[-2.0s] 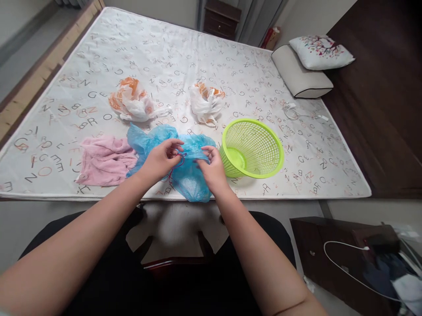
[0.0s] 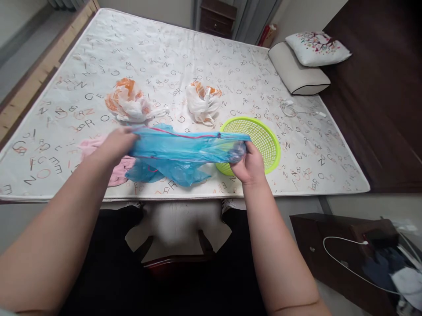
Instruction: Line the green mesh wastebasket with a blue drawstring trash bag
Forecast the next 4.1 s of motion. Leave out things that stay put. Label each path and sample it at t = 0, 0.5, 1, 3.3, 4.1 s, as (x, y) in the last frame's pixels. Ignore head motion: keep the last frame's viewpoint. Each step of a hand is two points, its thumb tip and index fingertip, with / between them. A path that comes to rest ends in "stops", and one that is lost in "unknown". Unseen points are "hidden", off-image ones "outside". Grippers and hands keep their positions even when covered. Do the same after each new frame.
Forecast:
blue drawstring trash bag: (187, 152) (195, 167) (172, 154) (249, 153) (188, 158)
left hand: (144, 139)/(144, 135) (179, 170)/(186, 149) (166, 133)/(171, 134) (243, 145)/(241, 144) (158, 140)/(148, 133)
right hand: (243, 136)/(235, 140) (218, 143)/(213, 156) (190, 184)/(199, 182) (279, 155)/(281, 150) (227, 150)/(231, 137)

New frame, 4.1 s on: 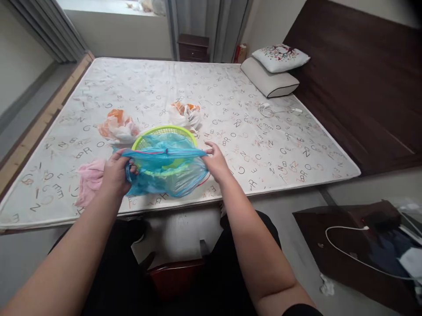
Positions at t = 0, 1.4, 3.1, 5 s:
blue drawstring trash bag: (166, 167) (171, 176) (171, 188) (180, 178)
green mesh wastebasket: (166, 156) (173, 181) (173, 194) hidden
left hand: (136, 155)/(129, 151) (147, 162)/(149, 160) (158, 163)/(160, 163) unknown
right hand: (200, 155)/(205, 144) (202, 155)/(200, 153) (184, 163)/(186, 159) (201, 148)/(199, 149)

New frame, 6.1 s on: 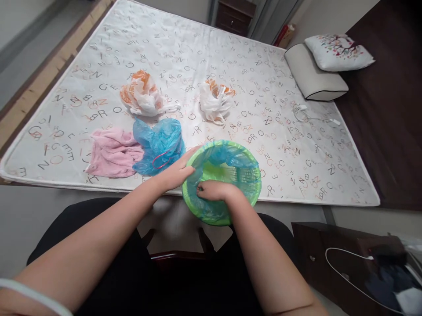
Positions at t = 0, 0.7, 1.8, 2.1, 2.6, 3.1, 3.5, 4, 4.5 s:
left hand: (194, 170)/(205, 146) (199, 171)/(210, 151) (199, 168)/(207, 157) stops
right hand: (198, 191)/(200, 196) (198, 185)/(197, 184) (201, 188)/(198, 190) (207, 168)/(205, 166) (200, 188)/(207, 197) (197, 188)/(202, 194) (196, 189)/(201, 193) (195, 191)/(200, 196) (197, 185)/(200, 192)

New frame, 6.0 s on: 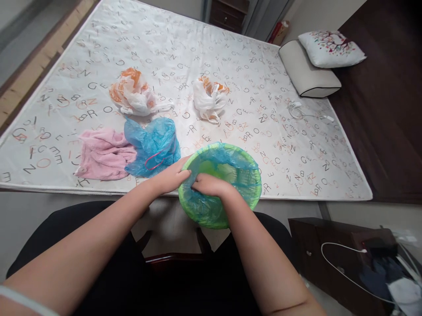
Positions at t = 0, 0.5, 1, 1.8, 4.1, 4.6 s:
right hand: (191, 185)/(192, 192) (191, 187)/(188, 190) (190, 188)/(189, 190) (191, 188)/(187, 188) stops

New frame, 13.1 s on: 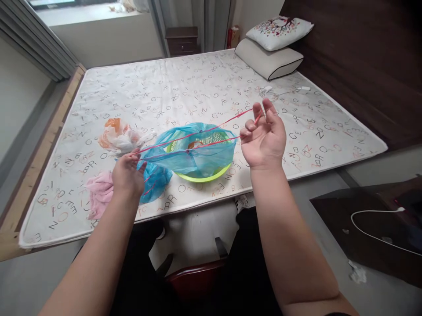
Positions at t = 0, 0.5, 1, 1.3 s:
blue drawstring trash bag: (193, 153) (202, 146) (197, 142) (191, 149)
left hand: (134, 156)/(132, 159) (172, 176)/(175, 171) (184, 177)/(180, 181) (181, 170)/(183, 173)
right hand: (267, 110)/(263, 99) (187, 154)/(179, 149) (160, 183)/(159, 181) (197, 131)/(198, 144)

